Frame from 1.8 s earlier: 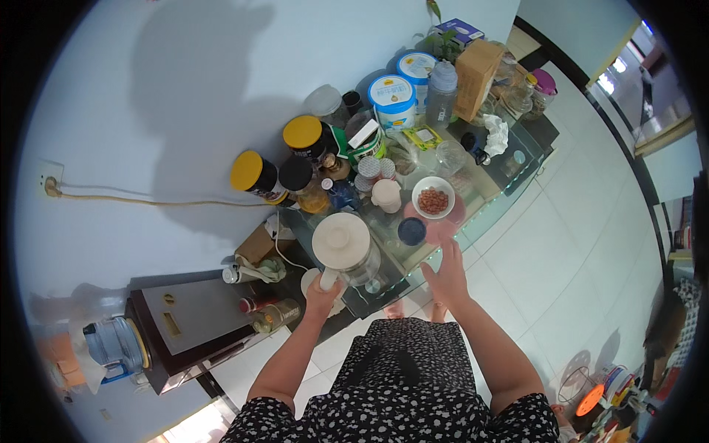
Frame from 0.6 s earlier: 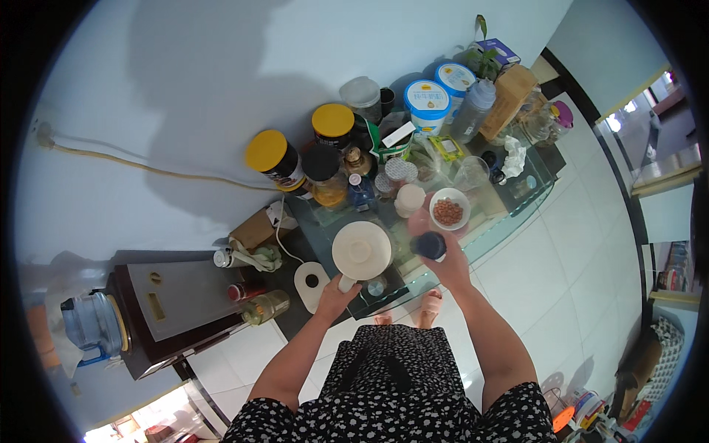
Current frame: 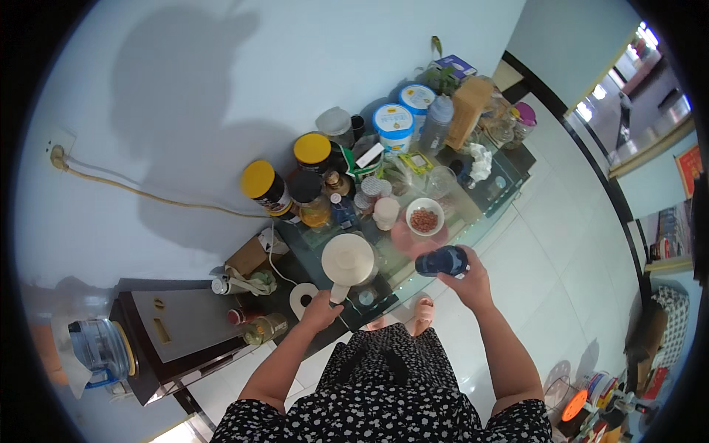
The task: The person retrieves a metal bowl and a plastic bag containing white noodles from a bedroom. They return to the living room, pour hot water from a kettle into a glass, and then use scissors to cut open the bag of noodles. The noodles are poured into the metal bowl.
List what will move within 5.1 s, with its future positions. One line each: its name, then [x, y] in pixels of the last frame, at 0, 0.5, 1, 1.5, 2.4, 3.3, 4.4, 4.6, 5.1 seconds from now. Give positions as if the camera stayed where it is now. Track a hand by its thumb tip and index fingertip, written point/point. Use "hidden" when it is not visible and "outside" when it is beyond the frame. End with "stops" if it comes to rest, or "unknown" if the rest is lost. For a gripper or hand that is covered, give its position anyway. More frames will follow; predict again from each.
dark blue cup: [442, 261] [466, 264] [427, 258] [420, 255] [421, 254] [478, 342] outside outside outside
left hand: [342, 308]/[333, 295] [344, 298]/[337, 289] [349, 292]/[342, 286] [347, 294]/[342, 288] [344, 294]/[339, 287] [461, 359]/[483, 319] outside outside outside
right hand: [441, 276]/[456, 246] [466, 277]/[482, 248] [421, 270]/[436, 248] [412, 266]/[429, 245] [413, 268]/[430, 244] [470, 355]/[499, 335] outside outside outside

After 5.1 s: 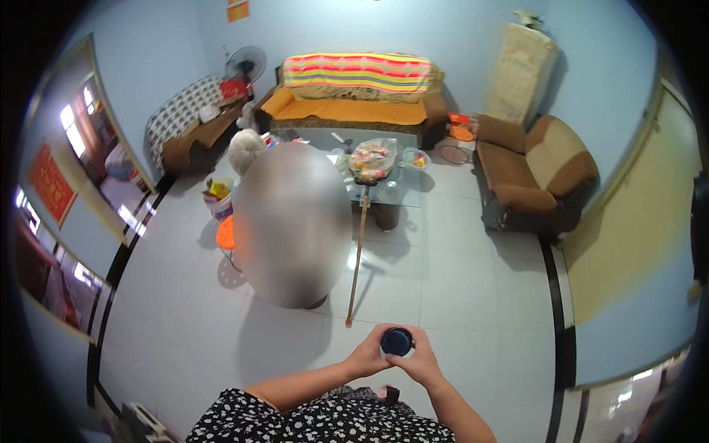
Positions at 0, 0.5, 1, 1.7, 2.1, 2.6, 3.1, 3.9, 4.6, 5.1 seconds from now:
dark blue cup: [397, 342] [437, 264] [417, 195] [399, 187] [398, 188] [392, 167] stops
metal bowl: hidden hidden [285, 169] [285, 169] [285, 169] [285, 169] [285, 169] [284, 170] [293, 156] [325, 147]
left hand: [399, 360]/[398, 328] [435, 266]/[435, 239] [416, 193]/[413, 175] [398, 182]/[393, 178] [395, 184]/[389, 179] [340, 172]/[342, 175] [306, 175]/[306, 177] [294, 177]/[288, 186] [294, 165]/[292, 174] [311, 161]/[314, 166]
right hand: [388, 356]/[399, 329] [432, 262]/[439, 243] [415, 188]/[418, 177] [400, 176]/[401, 168] [396, 179]/[396, 168] [390, 155]/[386, 150] [352, 157]/[349, 158] [335, 156]/[333, 160] [326, 151]/[327, 157] [334, 147]/[332, 155]

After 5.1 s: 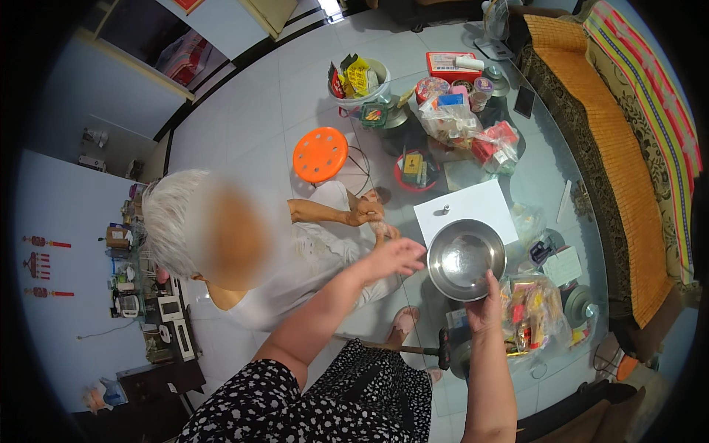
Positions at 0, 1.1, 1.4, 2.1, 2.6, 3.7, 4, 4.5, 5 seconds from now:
metal bowl: [466, 259] [480, 356] [480, 419] outside outside [123, 331] [112, 267] [121, 170] [132, 111]
small clear plastic bag with white contents: [379, 230] [405, 307] [403, 395] outside outside [142, 367] [122, 306] [119, 202] [125, 137]
left hand: [415, 250]/[420, 252] [402, 288]/[400, 285] [402, 372]/[398, 366] outside/[258, 437] outside [143, 364]/[144, 362] [122, 301]/[124, 299] [122, 195]/[124, 193] [125, 135]/[128, 135]
right hand: [489, 271]/[478, 264] [506, 360]/[492, 346] [505, 414]/[492, 397] outside outside [124, 318]/[131, 318] [115, 257]/[122, 258] [125, 160]/[130, 163] [136, 103]/[139, 107]

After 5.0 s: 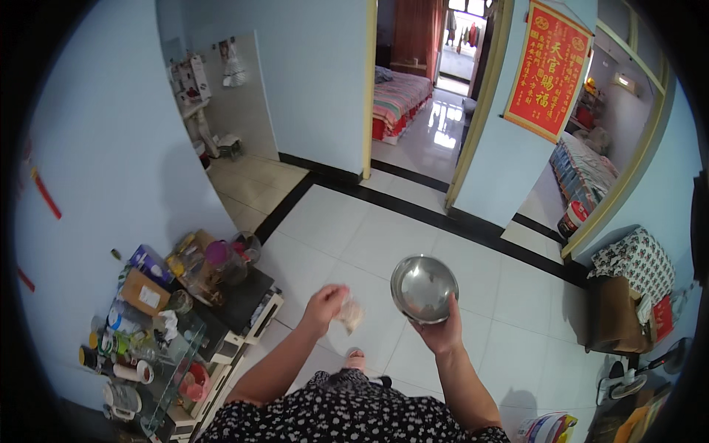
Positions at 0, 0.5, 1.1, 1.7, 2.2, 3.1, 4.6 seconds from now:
metal bowl: [424, 289] [452, 184] [431, 112] [428, 87] [392, 69] [334, 64] [268, 70]
small clear plastic bag with white contents: [350, 316] [427, 156] [419, 94] [408, 81] [378, 72] hidden [252, 88]
left hand: [343, 291]/[347, 294] [424, 139]/[426, 141] [411, 87]/[413, 89] [406, 76]/[405, 77] [375, 66]/[375, 68] [328, 66]/[327, 66] [247, 86]/[246, 88]
right hand: [455, 294]/[433, 286] [469, 185]/[458, 187] [443, 109]/[437, 114] [437, 84]/[431, 88] [399, 66]/[394, 69] [334, 58]/[332, 63] [271, 65]/[270, 69]

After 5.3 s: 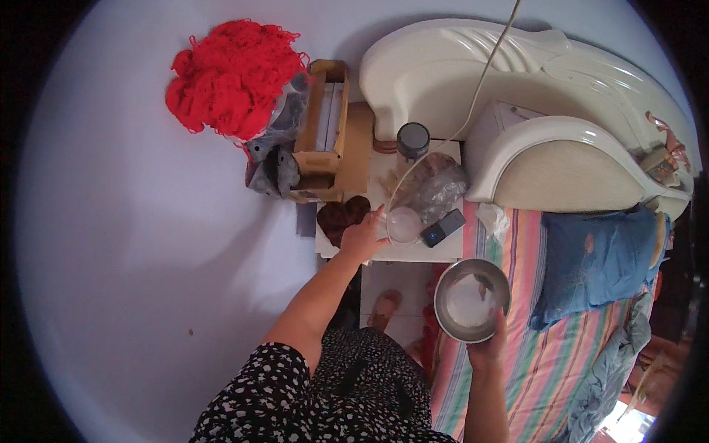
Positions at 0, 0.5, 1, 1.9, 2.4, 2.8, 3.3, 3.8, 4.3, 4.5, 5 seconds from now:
metal bowl: [472, 300] [482, 314] [498, 335] outside outside outside outside outside outside outside outside
small clear plastic bag with white contents: hidden hidden [352, 270] hidden hidden outside outside hidden hidden hidden outside
clear drinking glass: [402, 225] [403, 226] [361, 232] [489, 435] outside outside outside outside outside outside outside
small clear plastic spoon: hidden hidden hidden [506, 422] outside outside outside outside outside outside outside
left hand: [388, 242]/[380, 205] [406, 249]/[400, 205] [371, 251]/[355, 213] outside/[508, 419] outside outside outside outside outside outside outside
right hand: [502, 309]/[487, 294] [508, 324]/[493, 309] [519, 347]/[506, 327] outside outside outside outside outside outside outside outside

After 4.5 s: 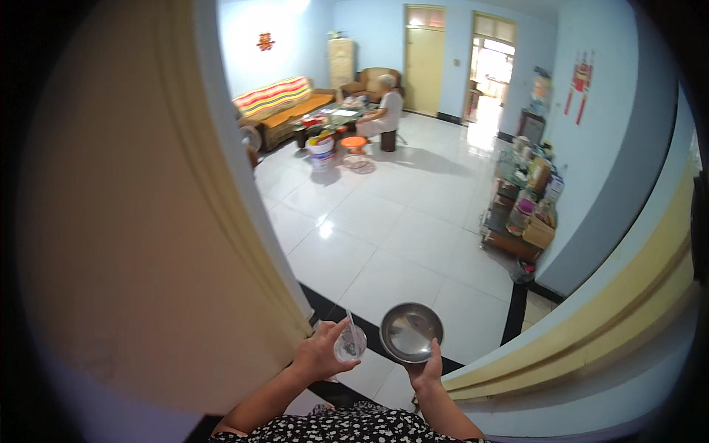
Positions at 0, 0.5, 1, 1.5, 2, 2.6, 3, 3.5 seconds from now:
metal bowl: [411, 332] [465, 266] [484, 198] [505, 184] [508, 167] [511, 173] [514, 175] [519, 162]
small clear plastic bag with white contents: hidden [390, 257] [425, 179] hidden hidden hidden hidden hidden
clear drinking glass: [349, 342] [410, 238] [437, 171] [470, 146] [483, 134] [505, 139] [512, 148] [515, 153]
small clear plastic spoon: [351, 324] [414, 225] [439, 163] [472, 142] [484, 131] [507, 138] [514, 147] hidden
left hand: [358, 362]/[347, 319] [411, 253]/[410, 225] [439, 178]/[436, 163] [470, 150]/[470, 142] [484, 138]/[483, 131] [504, 142]/[507, 138] [510, 149]/[513, 146] [512, 153]/[518, 152]
right hand: [436, 341]/[422, 336] [483, 272]/[474, 272] [496, 196]/[491, 201] [514, 180]/[510, 185] [516, 165]/[512, 169] [513, 174]/[512, 177] [514, 176]/[513, 181] [504, 159]/[504, 161]

